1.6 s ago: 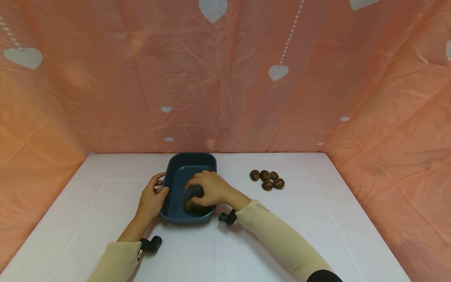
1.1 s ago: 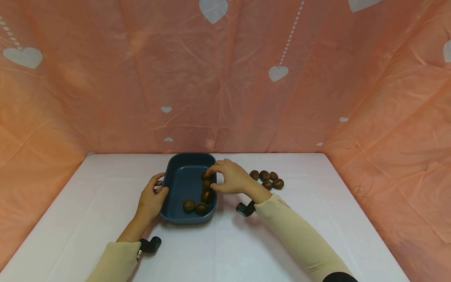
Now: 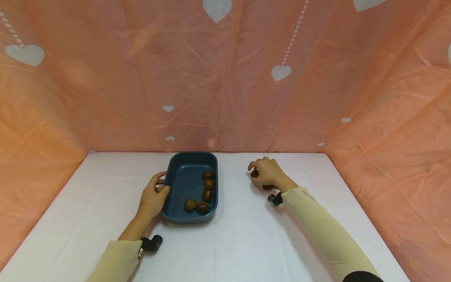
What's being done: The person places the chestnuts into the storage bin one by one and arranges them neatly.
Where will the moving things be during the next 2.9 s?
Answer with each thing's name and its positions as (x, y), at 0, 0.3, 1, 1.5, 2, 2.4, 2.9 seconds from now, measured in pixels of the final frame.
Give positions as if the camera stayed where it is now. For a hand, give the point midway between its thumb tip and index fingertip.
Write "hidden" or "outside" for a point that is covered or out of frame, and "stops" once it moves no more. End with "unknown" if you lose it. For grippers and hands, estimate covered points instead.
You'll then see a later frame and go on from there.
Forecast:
brown chestnut: (255, 174) (255, 174) (255, 174) (251, 170) (243, 168) (234, 168) (220, 172)
right hand: (248, 175) (250, 176) (250, 176) (246, 172) (239, 170) (230, 171) (216, 174)

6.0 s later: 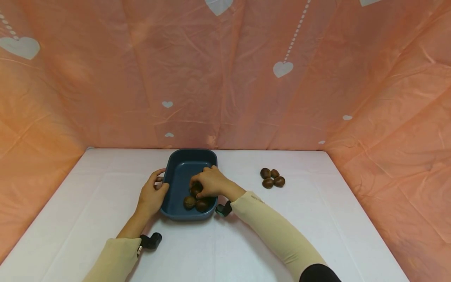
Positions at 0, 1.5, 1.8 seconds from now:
right hand: (191, 193) (203, 179) (214, 175)

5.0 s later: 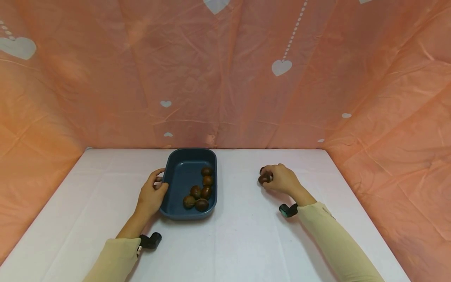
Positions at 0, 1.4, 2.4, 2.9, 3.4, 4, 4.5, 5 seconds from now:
brown chestnut: (264, 179) (255, 167) (246, 164) (239, 165) (230, 166) (213, 170) (203, 176) (197, 176)
right hand: (261, 181) (252, 168) (243, 166) (236, 166) (226, 167) (209, 172) (199, 177) (193, 178)

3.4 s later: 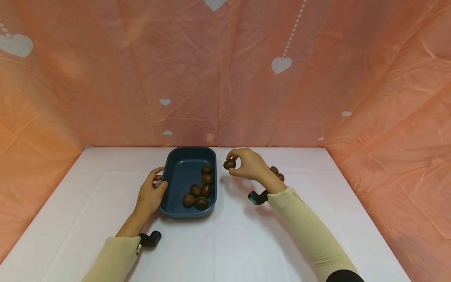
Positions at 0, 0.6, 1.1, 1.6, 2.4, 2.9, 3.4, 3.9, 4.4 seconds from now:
brown chestnut: (230, 164) (212, 169) (203, 174) (197, 175) (196, 179) stops
right hand: (226, 166) (209, 171) (198, 175) (192, 177) (191, 180) (192, 180) (192, 180) (192, 175) (206, 166)

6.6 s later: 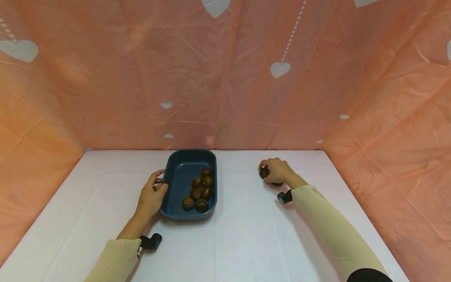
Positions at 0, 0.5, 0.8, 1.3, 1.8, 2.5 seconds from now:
brown chestnut: (264, 172) (260, 171) (257, 169) (248, 164) (230, 160) (205, 161)
right hand: (259, 175) (256, 172) (252, 171) (242, 166) (225, 162) (198, 163)

